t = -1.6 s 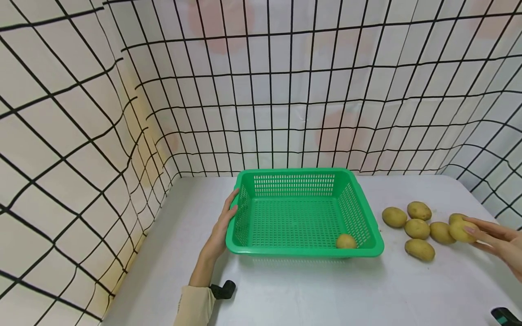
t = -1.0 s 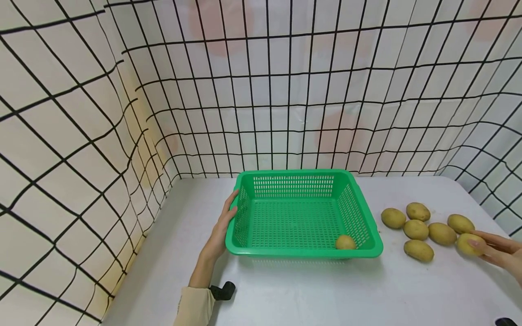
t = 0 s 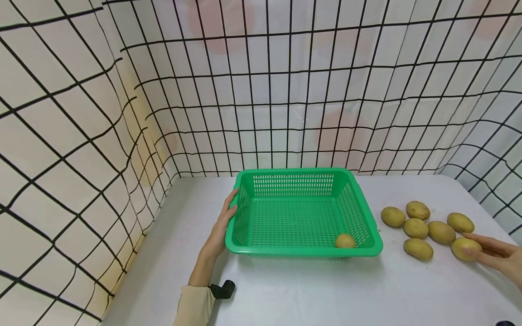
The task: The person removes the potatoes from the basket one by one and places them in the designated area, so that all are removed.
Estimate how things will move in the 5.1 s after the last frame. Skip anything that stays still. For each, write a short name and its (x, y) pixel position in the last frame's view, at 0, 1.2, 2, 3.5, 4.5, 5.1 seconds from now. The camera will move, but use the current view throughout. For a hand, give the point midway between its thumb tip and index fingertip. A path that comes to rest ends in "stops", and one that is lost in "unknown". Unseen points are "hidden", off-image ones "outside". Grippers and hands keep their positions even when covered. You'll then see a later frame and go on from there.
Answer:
right hand: (463, 235) (471, 215) (407, 198) (353, 212) (339, 228) (340, 238)

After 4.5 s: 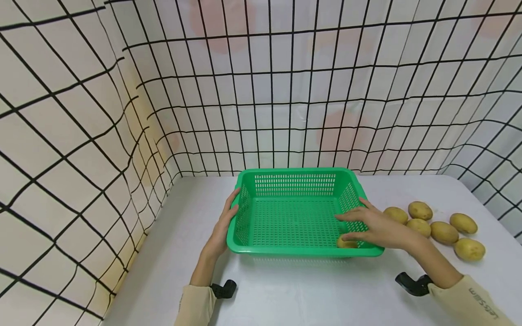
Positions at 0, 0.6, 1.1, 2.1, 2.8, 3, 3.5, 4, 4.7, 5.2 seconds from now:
right hand: (341, 228) (342, 238) (340, 241) (333, 240) (339, 240) (338, 240) (335, 240) (336, 242) (338, 243) (339, 238)

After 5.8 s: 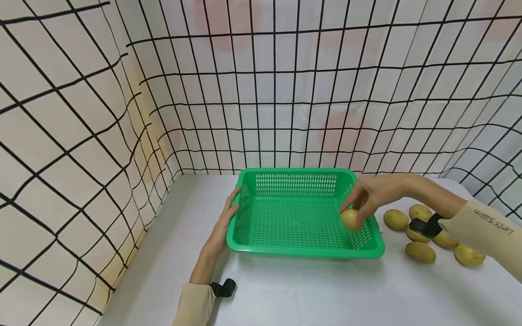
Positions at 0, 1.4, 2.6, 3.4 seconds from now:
small yellow potato: (352, 219) (406, 198) (395, 201) hidden
right hand: (351, 217) (402, 198) (392, 200) unknown

